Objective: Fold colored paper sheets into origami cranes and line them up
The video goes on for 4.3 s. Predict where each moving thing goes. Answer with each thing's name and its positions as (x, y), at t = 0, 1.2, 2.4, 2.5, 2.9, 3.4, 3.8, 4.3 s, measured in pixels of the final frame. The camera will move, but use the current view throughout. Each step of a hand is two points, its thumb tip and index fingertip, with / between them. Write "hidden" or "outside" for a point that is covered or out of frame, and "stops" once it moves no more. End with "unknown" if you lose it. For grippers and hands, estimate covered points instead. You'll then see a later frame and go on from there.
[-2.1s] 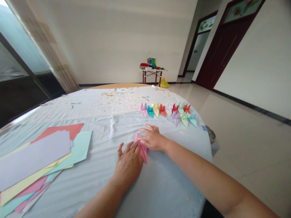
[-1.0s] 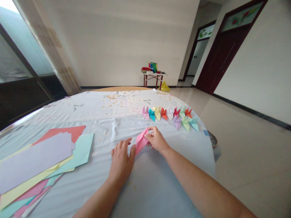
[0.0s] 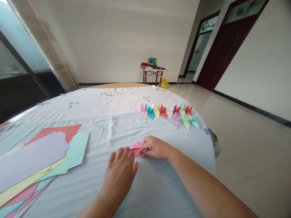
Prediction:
pink folded origami paper: (137, 150) (137, 147) (137, 148) (137, 148) (138, 148) (139, 148) (138, 150) (143, 153)
left hand: (134, 162)/(136, 155) (138, 153)/(139, 155) (137, 157)/(140, 157) (136, 160)/(141, 157) (135, 161)/(139, 159) (135, 159)/(136, 162) (135, 158)/(135, 158) (147, 173)/(148, 171)
right hand: (141, 157)/(140, 155) (141, 152)/(144, 153) (140, 152)/(144, 150) (140, 152)/(144, 149) (143, 151)/(146, 147) (146, 150)/(148, 147) (145, 147)/(143, 145) (145, 148)/(142, 141)

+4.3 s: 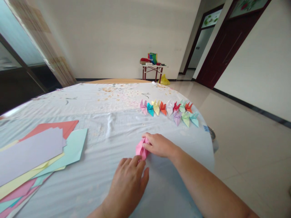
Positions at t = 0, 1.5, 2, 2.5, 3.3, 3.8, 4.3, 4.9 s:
pink folded origami paper: (142, 150) (134, 144) (134, 143) (134, 142) (133, 144) (133, 144) (134, 144) (136, 144)
left hand: (146, 170)/(147, 168) (133, 151)/(135, 150) (134, 148)/(134, 149) (134, 146)/(134, 149) (134, 155)/(136, 148) (135, 158)/(137, 151) (133, 157)/(137, 151) (134, 156)/(137, 151)
right hand: (144, 145)/(142, 138) (138, 148)/(138, 148) (138, 146)/(140, 146) (138, 145)/(141, 147) (138, 145)/(141, 147) (138, 145)/(141, 146) (137, 145)/(142, 145) (142, 137)/(144, 134)

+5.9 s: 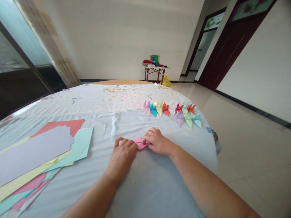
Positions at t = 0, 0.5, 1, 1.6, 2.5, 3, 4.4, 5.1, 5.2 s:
left hand: (137, 149)/(138, 152) (138, 152)/(140, 154) (139, 151)/(140, 153) (139, 146)/(138, 151) (140, 155)/(143, 152) (138, 154)/(139, 156) (138, 149)/(140, 145) (139, 151)/(141, 152) (139, 151)/(140, 152)
right hand: (149, 145)/(144, 145) (144, 150)/(143, 151) (143, 150)/(145, 149) (144, 146)/(146, 148) (142, 145)/(148, 144) (145, 145)/(151, 143) (142, 150)/(139, 142) (142, 149)/(142, 148) (142, 150)/(143, 148)

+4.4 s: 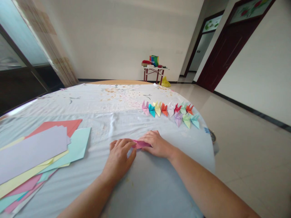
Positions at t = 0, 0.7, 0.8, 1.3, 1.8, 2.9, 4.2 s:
pink folded origami paper: (140, 145) (137, 145) (137, 145) (136, 144) (136, 144) (138, 144) (129, 139)
left hand: (136, 150)/(138, 146) (137, 152)/(138, 153) (137, 151)/(138, 153) (136, 148)/(135, 151) (135, 147)/(133, 151) (132, 149)/(131, 150) (128, 137)/(128, 138)
right hand: (140, 151)/(137, 142) (140, 150)/(140, 149) (140, 150)/(141, 149) (139, 147)/(144, 148) (140, 146)/(144, 148) (145, 145)/(145, 137) (132, 138)/(134, 137)

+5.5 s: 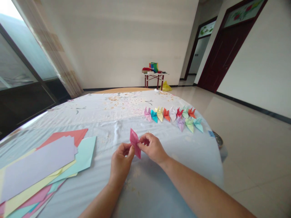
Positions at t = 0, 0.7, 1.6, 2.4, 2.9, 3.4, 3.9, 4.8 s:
pink folded origami paper: (135, 143) (135, 140) (136, 142) (137, 143) (141, 145) (139, 146) (137, 147) (144, 159)
left hand: (135, 146)/(134, 147) (136, 149)/(136, 147) (137, 147)/(137, 146) (137, 148)/(137, 147) (136, 145)/(138, 143) (139, 151)/(139, 151) (139, 147)/(137, 148) (140, 159)/(145, 158)
right hand: (139, 144)/(140, 143) (137, 148)/(137, 147) (138, 150)/(138, 146) (140, 148)/(138, 145) (143, 143)/(143, 144) (141, 144)/(141, 144) (139, 147)/(139, 145) (144, 153)/(147, 152)

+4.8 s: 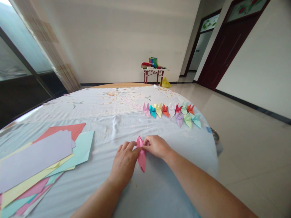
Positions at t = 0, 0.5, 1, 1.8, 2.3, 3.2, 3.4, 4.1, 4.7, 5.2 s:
right hand: (142, 148)/(145, 147) (146, 146)/(144, 147) (142, 144)/(145, 145) (141, 140)/(143, 142) (141, 140)/(144, 141) (141, 140)/(140, 140) (141, 141)/(138, 140) (140, 141)/(139, 142) (140, 144)/(137, 144) (140, 146)/(136, 142)

